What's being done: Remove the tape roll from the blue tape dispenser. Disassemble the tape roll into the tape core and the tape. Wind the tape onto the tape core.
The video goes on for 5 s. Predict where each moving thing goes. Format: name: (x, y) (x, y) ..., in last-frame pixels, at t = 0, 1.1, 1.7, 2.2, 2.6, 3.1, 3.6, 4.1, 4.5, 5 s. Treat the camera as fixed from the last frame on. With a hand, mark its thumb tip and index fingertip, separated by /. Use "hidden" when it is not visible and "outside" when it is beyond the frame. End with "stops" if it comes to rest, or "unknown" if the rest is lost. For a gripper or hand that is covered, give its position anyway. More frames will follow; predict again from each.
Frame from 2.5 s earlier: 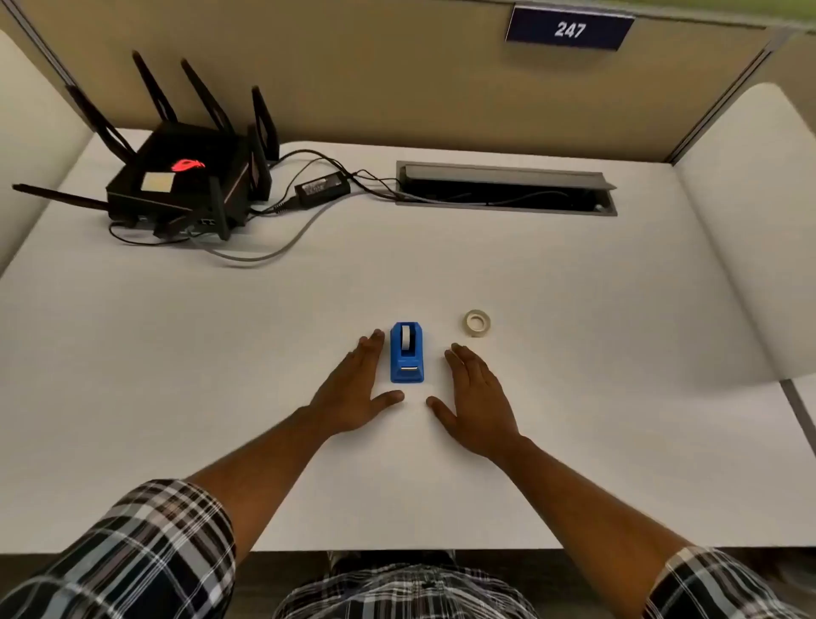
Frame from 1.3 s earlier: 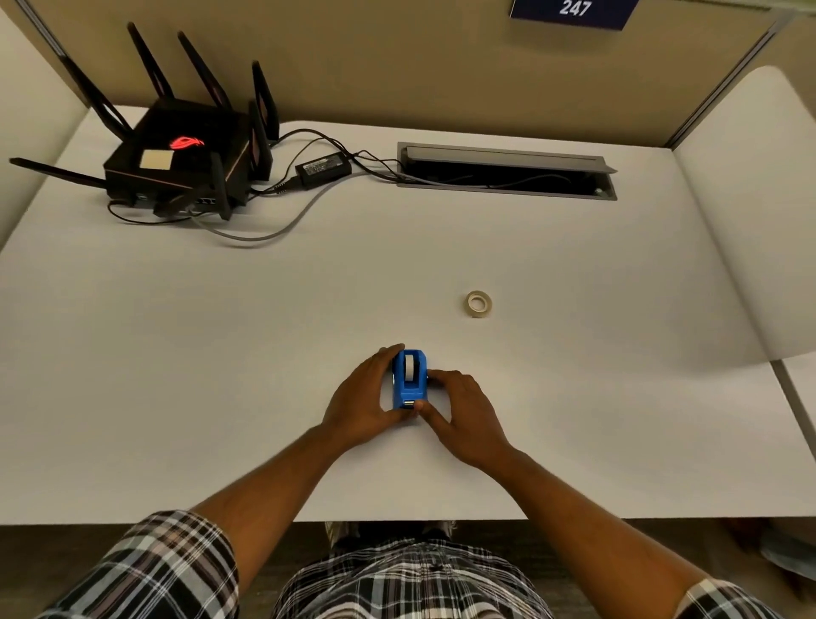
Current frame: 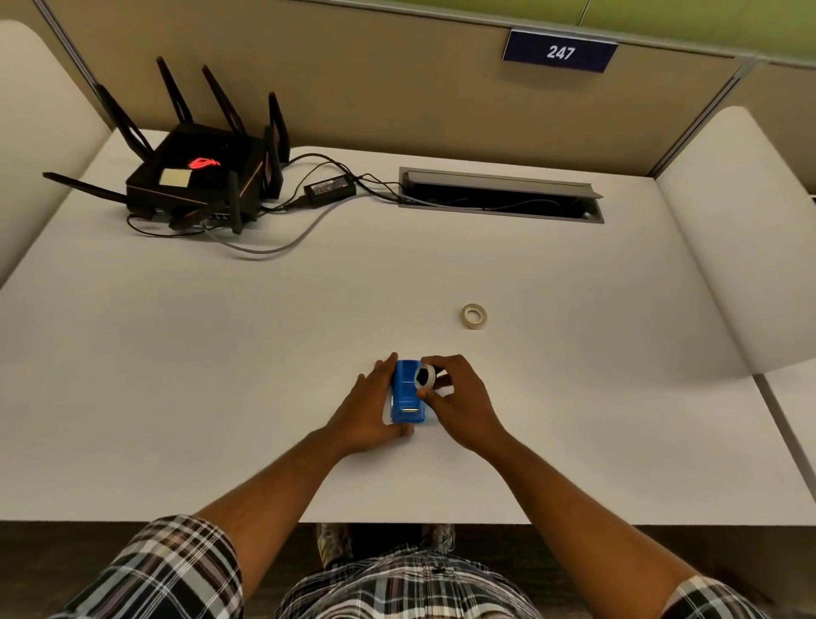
white tape roll: (426, 376) (479, 379) (491, 383) (482, 414) stops
black plastic tape core: (422, 376) (483, 379) (497, 377) (496, 375) (496, 375) (490, 369) (456, 340) (454, 348) (445, 352) (439, 358)
beige tape roll: (473, 315) (473, 315) (473, 315) (473, 315) (473, 315) (473, 315) (473, 315) (474, 335) (472, 361) (458, 360)
left hand: (419, 424)/(394, 355) (477, 376)/(474, 369) (496, 374)/(491, 373) (486, 401)/(480, 400) (492, 385)/(480, 378) (504, 371)/(496, 360) (463, 339)/(459, 329) (460, 346)/(457, 339) (447, 351)/(449, 341) (440, 354)/(444, 345)
right hand: (418, 390)/(423, 363) (488, 379)/(486, 371) (506, 383)/(503, 377) (498, 412)/(503, 410) (506, 394)/(508, 397) (511, 350)/(507, 351) (474, 336)/(475, 298) (470, 341)/(468, 318) (481, 349)/(467, 346) (455, 360)/(454, 337)

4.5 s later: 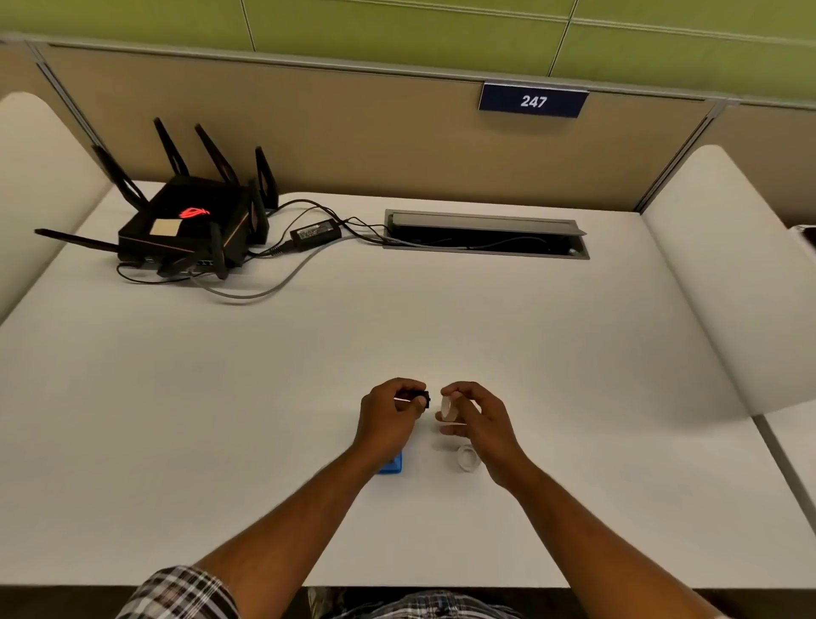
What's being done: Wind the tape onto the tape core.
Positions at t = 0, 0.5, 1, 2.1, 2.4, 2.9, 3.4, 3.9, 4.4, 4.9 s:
black plastic tape core: (420, 398) (412, 405) (399, 401) (402, 404) (402, 406) (404, 407) (404, 409) (399, 414) (394, 418) (390, 422)
beige tape roll: (449, 407) (433, 407) (430, 399) (412, 404) (411, 407) (412, 408) (411, 410) (406, 411) (400, 410) (394, 421)
left hand: (421, 397)/(423, 387) (413, 401)/(417, 391) (398, 398)/(397, 389) (400, 407)/(397, 390) (400, 407)/(395, 391) (401, 408)/(398, 394) (405, 411)/(401, 395) (402, 410)/(396, 396) (396, 411)/(393, 397) (375, 426)/(371, 402)
right hand: (456, 395)/(441, 393) (429, 408)/(427, 383) (422, 400)/(431, 398) (406, 415)/(410, 382) (405, 417)/(410, 384) (404, 421)/(409, 384) (404, 425)/(407, 387) (398, 429)/(403, 389) (393, 427)/(397, 387) (391, 440)/(393, 403)

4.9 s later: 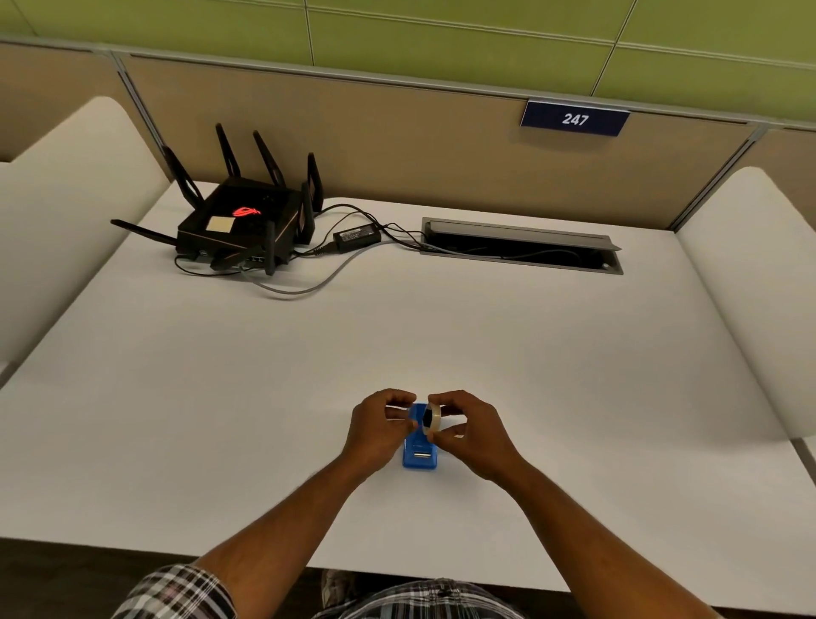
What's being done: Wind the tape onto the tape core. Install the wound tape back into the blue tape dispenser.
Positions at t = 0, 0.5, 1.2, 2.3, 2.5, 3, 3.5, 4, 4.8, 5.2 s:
left hand: (415, 421)/(411, 398) (417, 451)/(406, 400) (415, 451)/(403, 402) (416, 451)/(404, 404) (415, 451)/(404, 403) (415, 451)/(403, 403) (417, 451)/(403, 402) (418, 451)/(406, 397) (408, 435)/(419, 396) (411, 435)/(418, 395)
right hand: (430, 436)/(432, 400) (423, 430)/(423, 393) (424, 430)/(421, 395) (421, 431)/(423, 397) (421, 430)/(423, 396) (420, 430)/(422, 395) (422, 431)/(421, 395) (419, 439)/(421, 392) (428, 443)/(428, 447) (427, 434)/(432, 435)

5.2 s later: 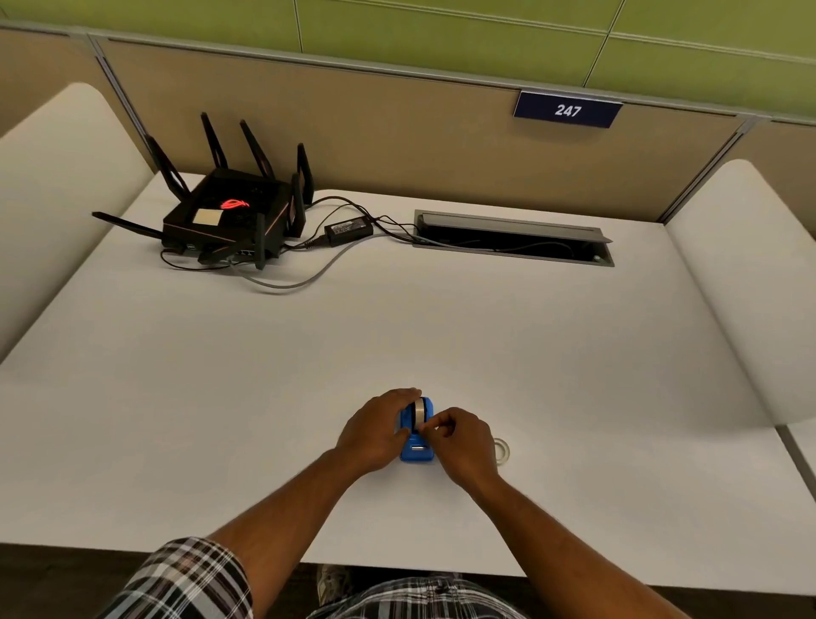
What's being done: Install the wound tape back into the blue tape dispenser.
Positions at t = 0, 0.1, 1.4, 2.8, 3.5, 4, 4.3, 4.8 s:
blue tape dispenser: (417, 431) (416, 432) (415, 432) (418, 431) (417, 431) (418, 431) (417, 430) (424, 412)
beige tape roll: (420, 413) (419, 413) (420, 414) (420, 414) (420, 414) (420, 414) (420, 414) (431, 396)
left hand: (407, 429)/(414, 389) (408, 430)/(414, 389) (409, 430)/(411, 387) (409, 431)/(409, 387) (408, 430)/(409, 386) (409, 430)/(406, 388) (398, 428)/(399, 407) (406, 404)/(413, 385)
right hand: (424, 428)/(429, 429) (421, 425)/(430, 417) (422, 436)/(422, 429) (422, 481)/(424, 460) (428, 435)/(433, 453) (428, 433)/(433, 450) (454, 414)/(444, 419) (449, 413)/(434, 397)

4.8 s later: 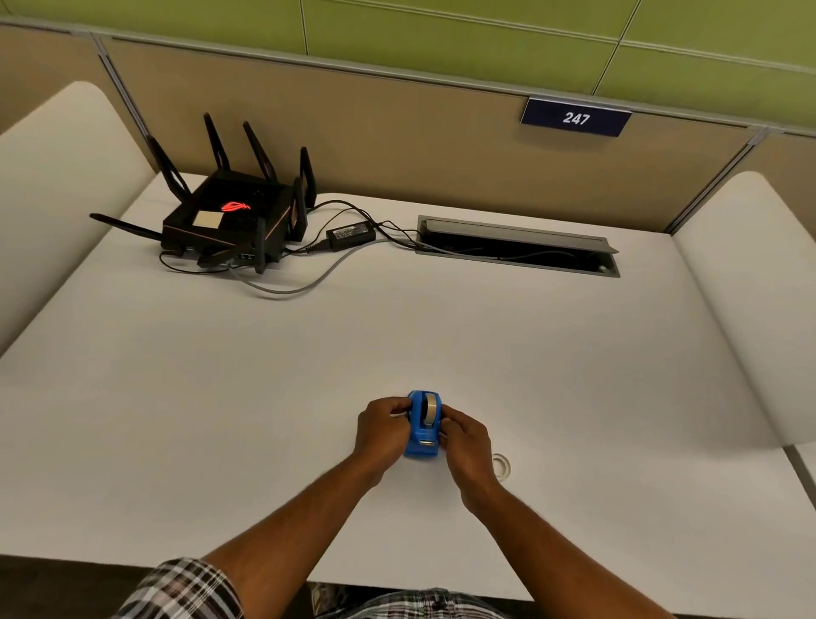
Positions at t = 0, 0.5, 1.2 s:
blue tape dispenser: (423, 425) (439, 363) (436, 362)
beige tape roll: (431, 408) (443, 349) (440, 350)
left hand: (405, 417)/(413, 397) (426, 360)/(432, 343) (412, 364)/(417, 346)
right hand: (449, 427)/(434, 410) (460, 364)/(446, 350) (459, 359)/(453, 354)

